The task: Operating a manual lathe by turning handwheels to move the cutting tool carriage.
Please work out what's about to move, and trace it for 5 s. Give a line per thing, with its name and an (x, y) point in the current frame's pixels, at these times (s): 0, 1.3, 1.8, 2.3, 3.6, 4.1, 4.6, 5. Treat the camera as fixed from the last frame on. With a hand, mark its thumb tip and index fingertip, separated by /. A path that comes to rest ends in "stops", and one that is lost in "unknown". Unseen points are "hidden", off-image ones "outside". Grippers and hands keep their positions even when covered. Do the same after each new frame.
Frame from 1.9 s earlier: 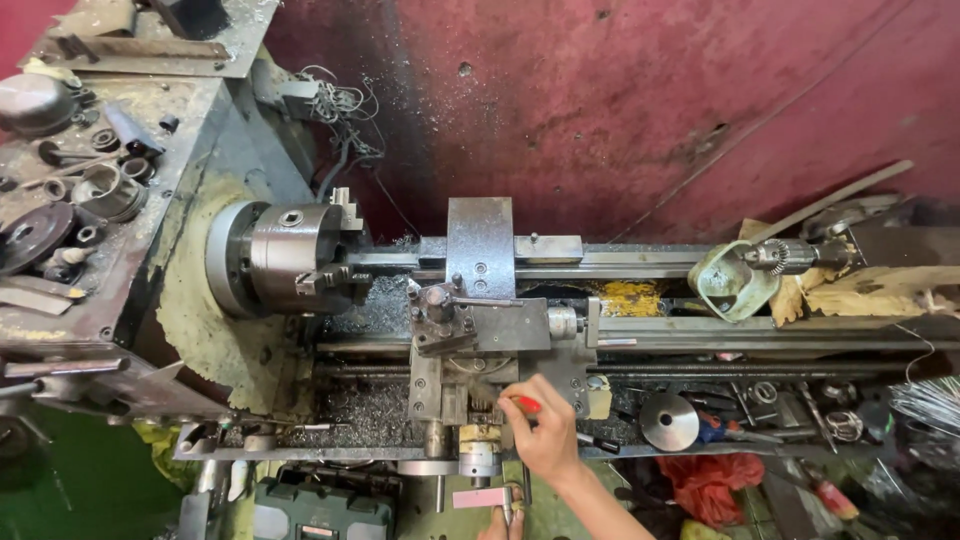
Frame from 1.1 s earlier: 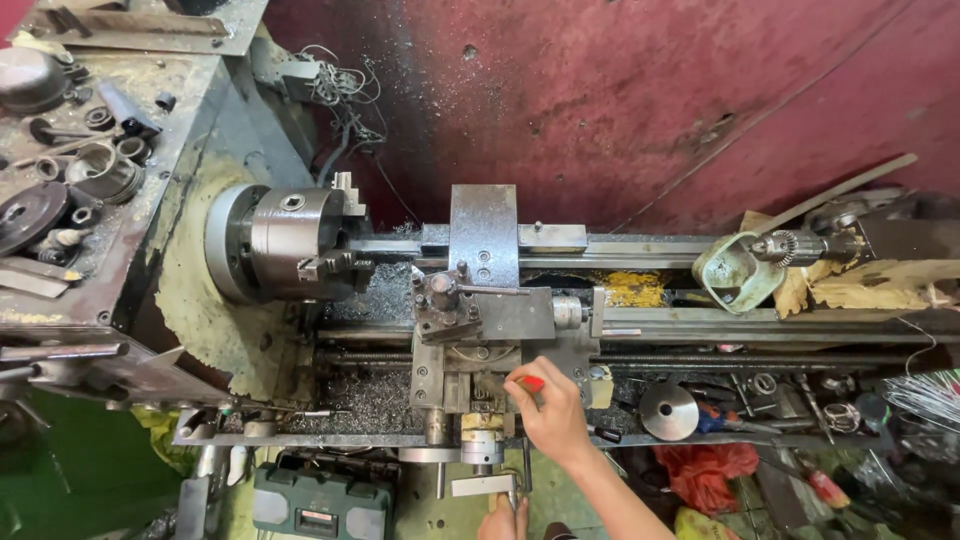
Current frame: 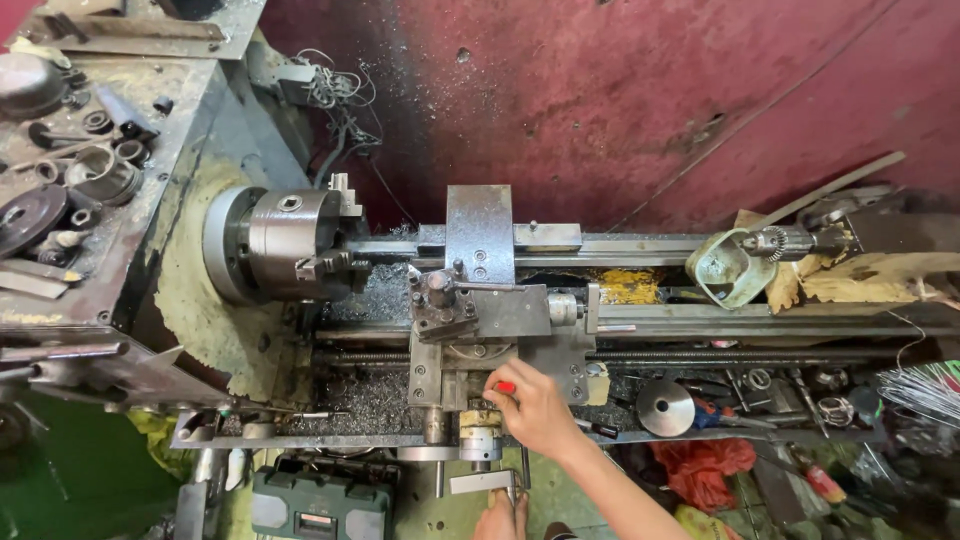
right hand: (485, 389)/(493, 392) (489, 388)/(490, 389) (485, 396)/(489, 399) (496, 383)/(499, 390) (504, 385)/(510, 391) (498, 387)/(505, 387) (497, 395)/(506, 405) (488, 399)/(504, 411)

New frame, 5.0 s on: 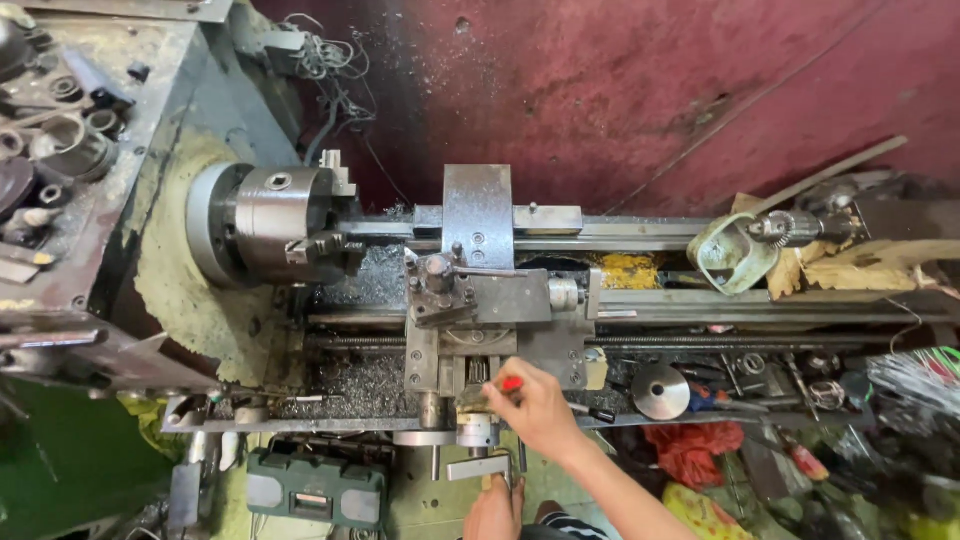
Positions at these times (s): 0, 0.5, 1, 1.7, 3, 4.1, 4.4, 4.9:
small red-handled brush: (494, 390) (495, 373) (495, 386) (493, 383) (498, 370) (498, 382) (496, 392) (498, 372)
left hand: (523, 480)/(504, 490) (525, 481)/(505, 494) (524, 479)/(504, 492) (510, 479)/(493, 492) (513, 478)/(494, 493) (504, 485)/(488, 498) (502, 486)/(485, 496) (480, 485)/(473, 498)
right hand: (486, 387)/(502, 399) (487, 372)/(497, 377) (483, 382)/(496, 390) (485, 382)/(497, 387) (489, 373)/(503, 375) (491, 382)/(495, 383) (488, 394)/(494, 392) (489, 374)/(494, 374)

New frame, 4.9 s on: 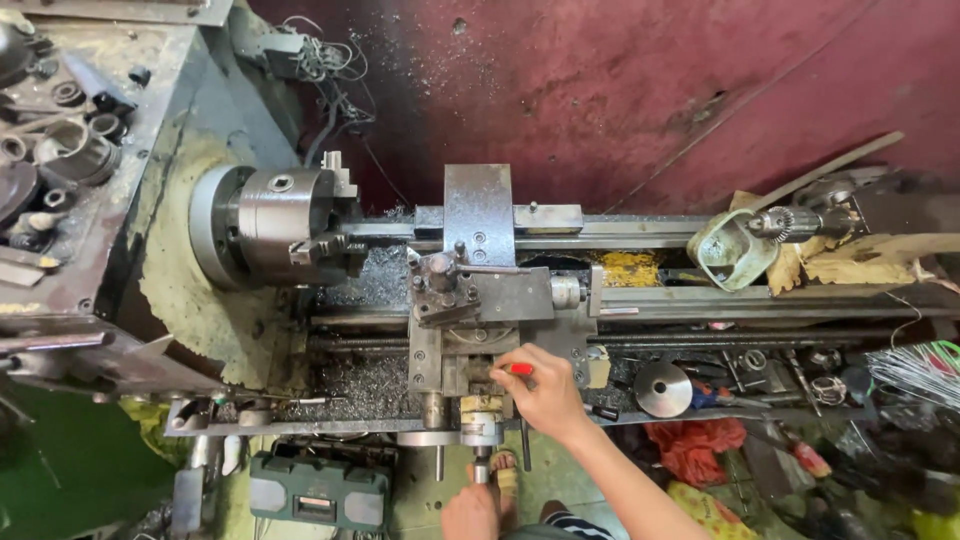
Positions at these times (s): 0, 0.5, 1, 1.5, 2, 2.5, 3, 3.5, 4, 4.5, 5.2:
left hand: (484, 483)/(478, 496) (504, 489)/(474, 479) (504, 490)/(475, 484) (490, 477)/(478, 488) (482, 481)/(472, 483) (498, 494)/(464, 482) (503, 499)/(461, 474) (507, 501)/(460, 471) (477, 495)/(462, 477) (480, 492)/(460, 470) (514, 502)/(461, 471)
right hand: (493, 371)/(498, 371) (496, 369)/(501, 368) (493, 382)/(499, 382) (502, 367)/(507, 372) (513, 354)/(517, 361) (488, 374)/(495, 378) (492, 366)/(497, 367) (484, 376)/(491, 379) (496, 365)/(502, 368) (488, 380)/(493, 385) (490, 380)/(498, 381)

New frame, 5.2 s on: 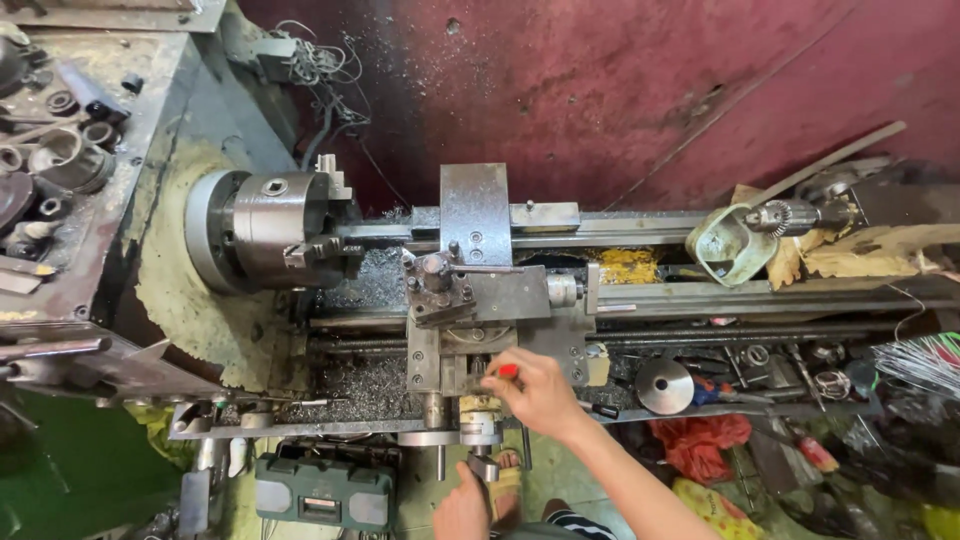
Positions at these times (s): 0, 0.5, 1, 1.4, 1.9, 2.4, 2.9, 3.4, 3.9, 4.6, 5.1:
small red-handled brush: (494, 376) (520, 352) (501, 366) (499, 375) (499, 372) (501, 373) (499, 369) (502, 364) (508, 371) (499, 372) (500, 372)
left hand: (515, 500)/(461, 471) (508, 498)/(459, 468) (476, 496)/(460, 470) (515, 503)/(460, 471) (473, 490)/(461, 469) (484, 486)/(462, 479) (482, 491)/(457, 461) (499, 476)/(462, 471) (479, 486)/(461, 473) (503, 485)/(464, 475) (496, 482)/(463, 470)
right hand: (483, 381)/(491, 381) (515, 351)/(522, 352) (496, 373)/(495, 362) (495, 381)/(492, 372) (492, 376)/(493, 375) (495, 374)/(493, 370) (493, 372)/(494, 373) (498, 367)/(497, 363) (503, 372)/(499, 372) stops

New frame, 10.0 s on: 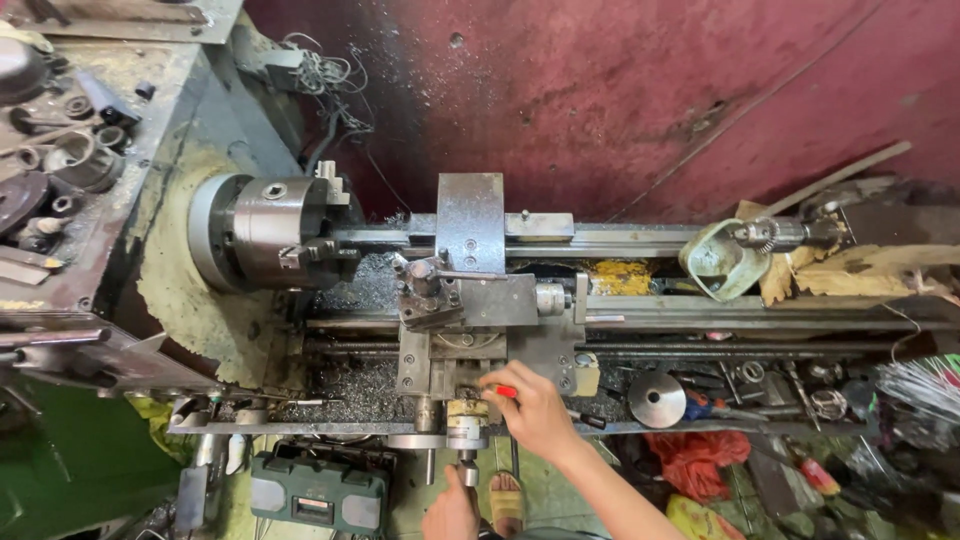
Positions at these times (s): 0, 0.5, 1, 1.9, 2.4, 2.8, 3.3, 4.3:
left hand: (469, 488)/(451, 476) (469, 489)/(449, 471) (471, 486)/(449, 474) (469, 489)/(448, 468) (469, 491)/(450, 474) (469, 488)/(449, 470) (471, 508)/(447, 468) (466, 499)/(449, 469)

